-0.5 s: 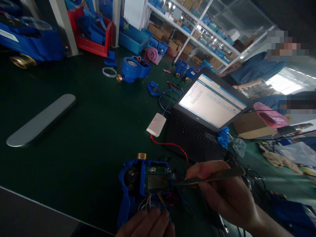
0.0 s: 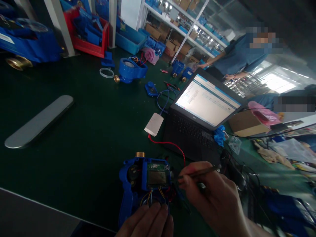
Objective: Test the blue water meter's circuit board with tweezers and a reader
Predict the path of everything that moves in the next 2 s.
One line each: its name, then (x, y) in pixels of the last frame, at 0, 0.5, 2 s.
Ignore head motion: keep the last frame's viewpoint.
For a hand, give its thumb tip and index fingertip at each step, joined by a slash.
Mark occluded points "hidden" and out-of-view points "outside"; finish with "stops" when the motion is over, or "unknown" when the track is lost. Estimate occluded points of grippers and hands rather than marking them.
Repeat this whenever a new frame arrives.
metal tweezers: (197, 173) (200, 179) hidden
right hand: (187, 177)/(185, 181) (194, 189)/(186, 187) unknown

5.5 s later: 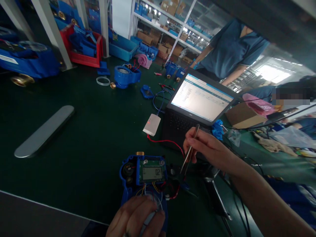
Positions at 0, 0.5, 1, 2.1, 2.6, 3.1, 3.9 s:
metal tweezers: (190, 150) (183, 162) (178, 170) hidden (162, 157) (161, 148) (161, 148)
red cable with grey probe connector: (174, 196) (174, 196) (169, 196) (215, 226) (225, 219) (245, 183) (184, 164)
blue water meter with open circuit board: hidden hidden (139, 187) (139, 195) (139, 195) (139, 195) (144, 191)
right hand: (185, 139)/(187, 146) (183, 160)/(185, 165) (174, 198)/(169, 195) (221, 231)/(203, 216) (227, 229)/(211, 208) (239, 188)/(221, 166) (172, 172)/(167, 168)

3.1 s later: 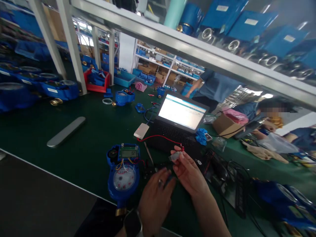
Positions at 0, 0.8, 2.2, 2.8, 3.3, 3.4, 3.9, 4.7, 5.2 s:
red cable with grey probe connector: (181, 150) (145, 141) (143, 142) (141, 138) stops
left hand: (162, 187)/(174, 177) (123, 165)/(114, 151) stops
right hand: (180, 155)/(177, 148) (147, 155)/(143, 151) (148, 156)/(143, 152) (145, 153)/(141, 151) (144, 154)/(140, 151) (144, 154)/(140, 151) (142, 152)/(140, 151) (145, 152)/(144, 152) (145, 153)/(142, 152)

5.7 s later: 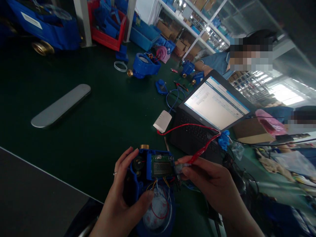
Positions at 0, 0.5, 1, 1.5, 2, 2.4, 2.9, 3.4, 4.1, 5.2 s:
red cable with grey probe connector: (195, 158) (195, 160) (195, 159) (196, 158) (191, 157) (191, 157) (190, 155) (192, 153) (200, 155) (196, 159)
right hand: (182, 168)/(175, 164) (184, 169)/(179, 164) (183, 169)/(179, 164) (182, 168)/(177, 164) (180, 170)/(173, 166) (179, 171)/(173, 167) (179, 169)/(173, 166) (180, 164)/(173, 163) (188, 163)/(179, 163) (182, 167)/(176, 165)

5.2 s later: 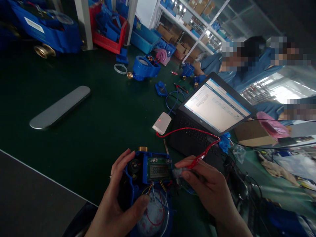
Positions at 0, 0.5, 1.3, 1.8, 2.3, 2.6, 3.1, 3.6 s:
red cable with grey probe connector: (195, 162) (190, 157) (191, 158) (193, 159) (199, 163) (197, 162) (194, 161) (191, 158)
right hand: (181, 170)/(175, 168) (177, 168)/(171, 168) (178, 169)/(172, 168) (179, 169)/(173, 168) (185, 170)/(178, 169) (182, 169)/(175, 168) (181, 169)/(173, 168) (175, 168)/(171, 168)

